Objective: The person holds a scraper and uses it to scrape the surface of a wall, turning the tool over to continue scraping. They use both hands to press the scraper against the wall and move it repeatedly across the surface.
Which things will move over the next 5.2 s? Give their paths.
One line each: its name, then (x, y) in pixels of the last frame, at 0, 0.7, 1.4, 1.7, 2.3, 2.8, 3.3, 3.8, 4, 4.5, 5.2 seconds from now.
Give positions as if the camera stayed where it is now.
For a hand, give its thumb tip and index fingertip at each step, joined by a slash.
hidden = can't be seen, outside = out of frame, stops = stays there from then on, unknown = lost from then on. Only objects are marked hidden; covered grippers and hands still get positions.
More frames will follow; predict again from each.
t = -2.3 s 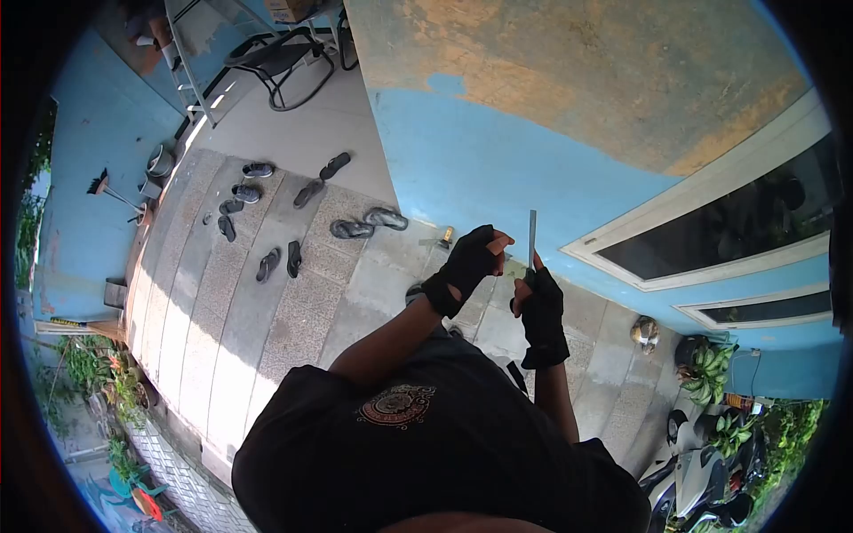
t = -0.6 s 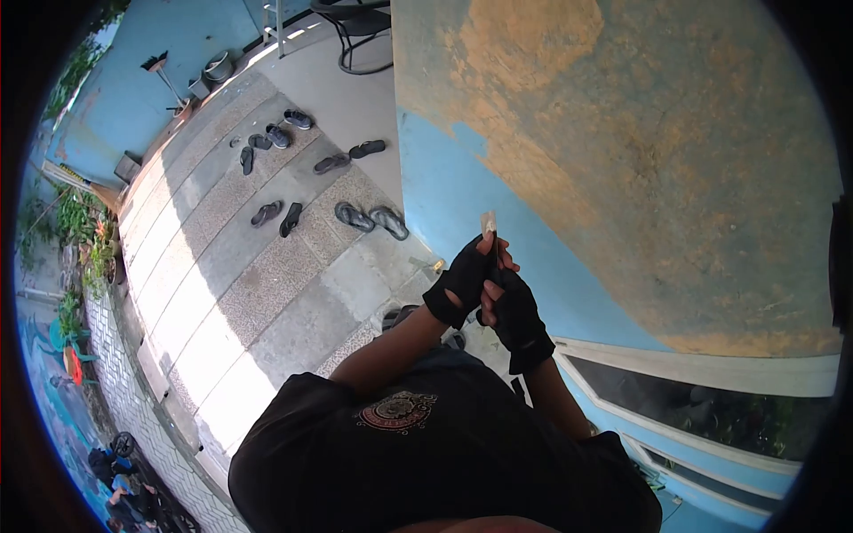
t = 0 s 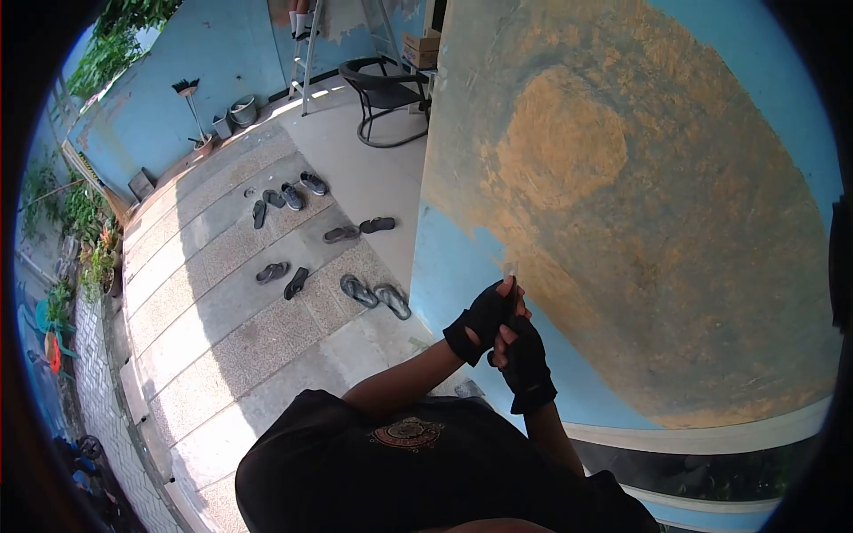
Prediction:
metal scraper with black handle: (512, 304) (509, 288) (554, 329) (558, 344) (524, 310) (521, 303) (517, 295) (509, 289) stops
left hand: (506, 278)/(520, 296) (500, 268)/(519, 278) (526, 330)/(517, 329) (530, 357)/(520, 358) (510, 299)/(519, 294) (510, 273)/(525, 295) (503, 268)/(514, 289) (495, 263)/(506, 287) stops
right hand: (504, 326)/(505, 329) (502, 315)/(503, 317) (550, 352)/(549, 318) (555, 367)/(551, 336) (523, 330)/(520, 307) (514, 322)/(514, 325) (506, 315)/(504, 317) (501, 311)/(498, 310) stops

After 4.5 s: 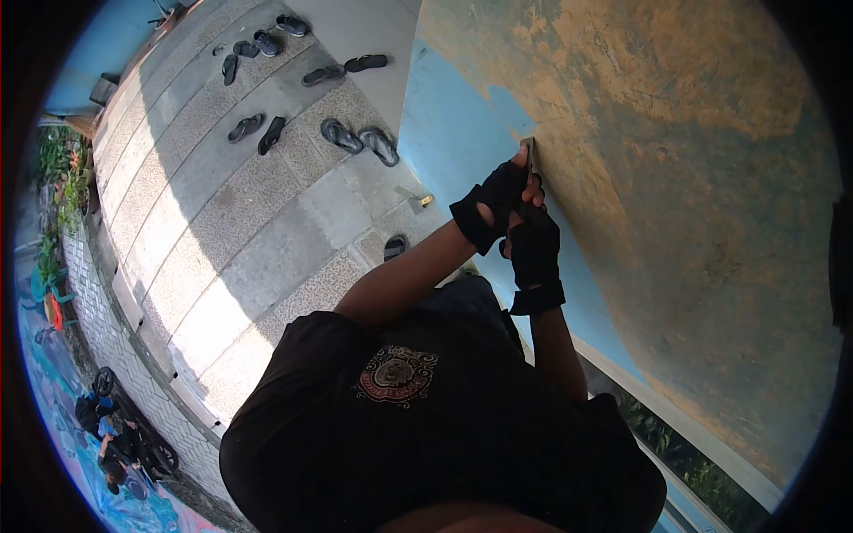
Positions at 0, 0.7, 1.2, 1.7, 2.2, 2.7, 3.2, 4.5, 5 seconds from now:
left hand: (518, 145)/(527, 179) (514, 139)/(523, 174) (514, 138)/(523, 172) (521, 136)/(532, 168) (525, 140)/(535, 173) (530, 140)/(535, 174) (522, 145)/(529, 179) (510, 130)/(521, 161) (525, 140)/(531, 173)

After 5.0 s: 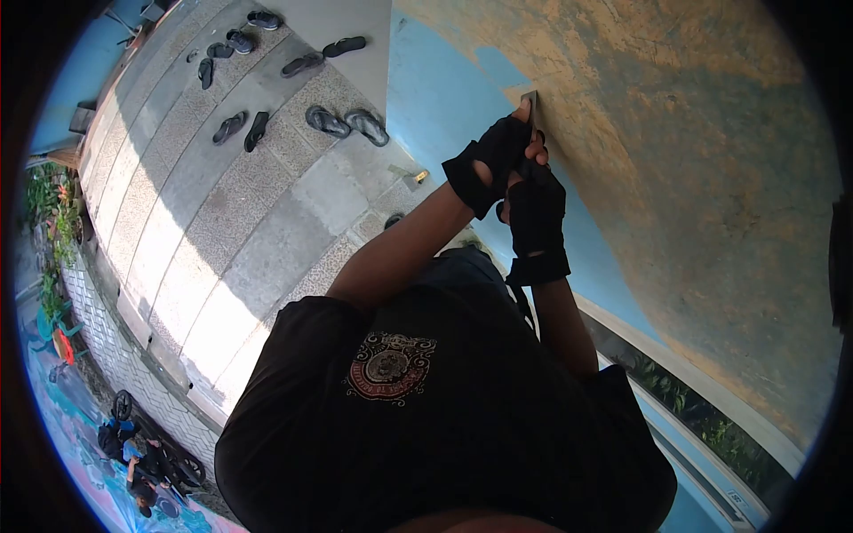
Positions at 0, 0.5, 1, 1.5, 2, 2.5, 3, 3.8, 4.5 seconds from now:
metal scraper with black handle: (529, 144) (535, 147) (536, 147) (533, 148) (520, 133) (516, 130) (522, 197) (387, 251) (318, 187)
left hand: (520, 100)/(531, 133) (527, 102)/(536, 137) (525, 96)/(537, 132) (522, 101)/(533, 138) (509, 87)/(521, 121) (506, 85)/(519, 115) (521, 157)/(528, 188) (385, 208)/(393, 231) (351, 166)/(340, 167)
right hand: (512, 168)/(513, 169) (518, 172)/(516, 175) (520, 177)/(519, 169) (516, 179)/(516, 171) (510, 167)/(511, 162) (505, 153)/(503, 151) (506, 220)/(509, 204) (427, 277)/(422, 253) (457, 264)/(436, 175)

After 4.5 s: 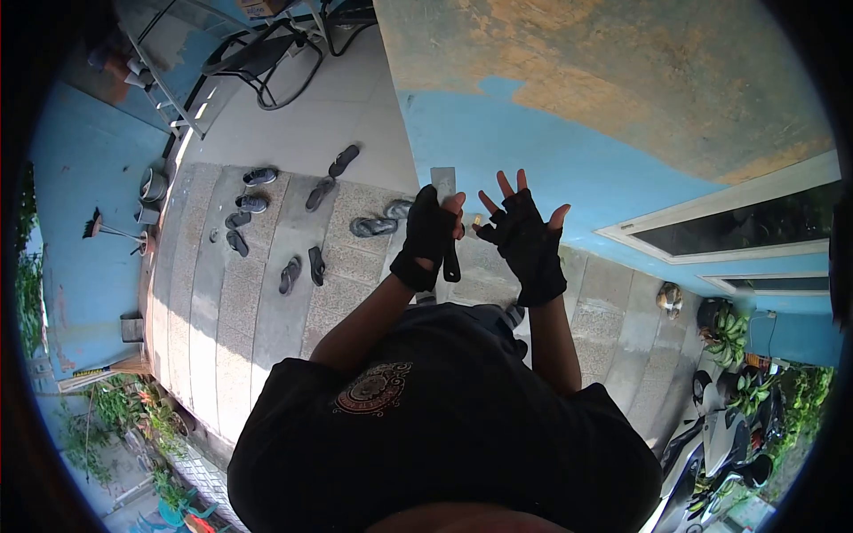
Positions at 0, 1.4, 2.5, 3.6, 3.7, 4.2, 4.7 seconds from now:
metal scraper with black handle: (448, 224) (518, 142) (544, 128) (538, 120) (544, 122) (551, 124) (557, 123)
left hand: (465, 194)/(454, 203) (508, 119)/(522, 133) (526, 99)/(542, 124) (517, 95)/(540, 120) (520, 98)/(543, 116) (529, 100)/(551, 123) (537, 100)/(556, 123)
right hand: (572, 204)/(516, 172) (520, 167)/(515, 150) (544, 158)/(543, 151) (545, 146)/(544, 140) (546, 147)/(546, 142) (554, 147)/(554, 149) (559, 148)/(559, 149)

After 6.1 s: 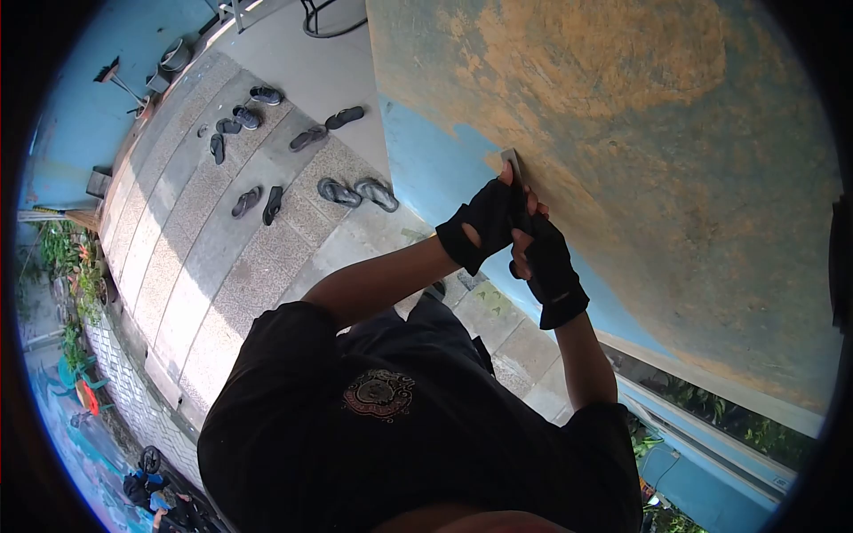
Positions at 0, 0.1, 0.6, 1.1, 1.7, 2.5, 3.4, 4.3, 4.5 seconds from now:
metal scraper with black handle: (517, 203) (517, 202) (513, 202) (513, 200) (511, 193) (508, 190) (505, 202) (471, 203) (538, 212)
left hand: (501, 163)/(524, 192) (501, 160)/(521, 188) (496, 158)/(514, 189) (495, 157)/(512, 190) (487, 151)/(508, 182) (487, 152)/(509, 181) (490, 159)/(508, 188) (451, 161)/(472, 184) (432, 193)/(449, 204)
right hand: (515, 233)/(519, 220) (512, 236)/(516, 226) (512, 230)/(508, 223) (509, 229)/(506, 221) (508, 226)/(505, 216) (509, 219)/(508, 207) (498, 229)/(498, 220) (472, 228)/(469, 219) (537, 241)/(537, 207)

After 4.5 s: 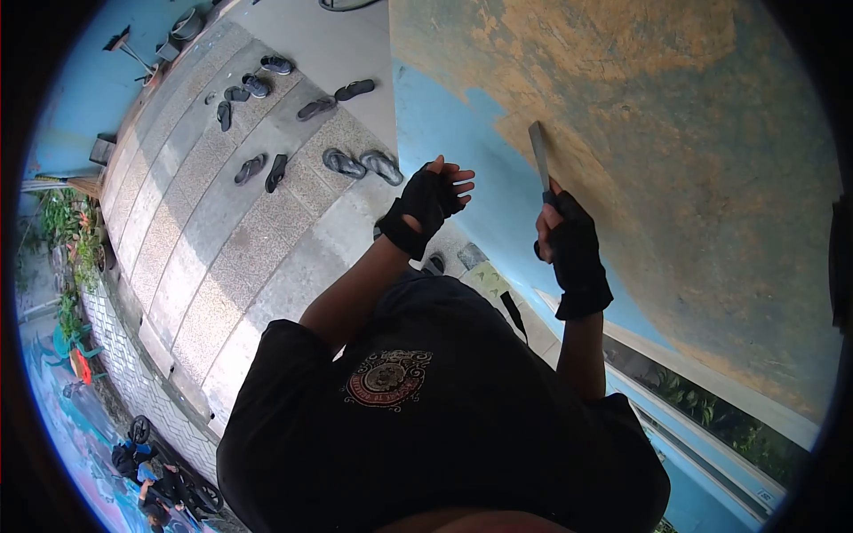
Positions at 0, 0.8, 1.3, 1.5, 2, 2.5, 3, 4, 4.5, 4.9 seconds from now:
metal scraper with black handle: (545, 180) (490, 186) (445, 181) (535, 181) (441, 182) (493, 175) (518, 163) (507, 151) (511, 157) (500, 155)
left hand: (439, 156)/(455, 169) (439, 174)/(443, 166) (379, 155)/(388, 149) (358, 143)/(368, 144) (378, 144)/(390, 145) (490, 190)/(486, 148) (526, 176)/(511, 135) (513, 157)/(509, 150) (516, 164)/(511, 159) (506, 158)/(503, 140)
right hand: (543, 208)/(544, 176) (496, 210)/(492, 195) (446, 197)/(446, 189) (519, 197)/(519, 182) (431, 194)/(437, 187) (474, 207)/(490, 183) (509, 194)/(511, 174) (501, 176)/(495, 172) (499, 176)/(494, 173) (493, 183)/(493, 172)

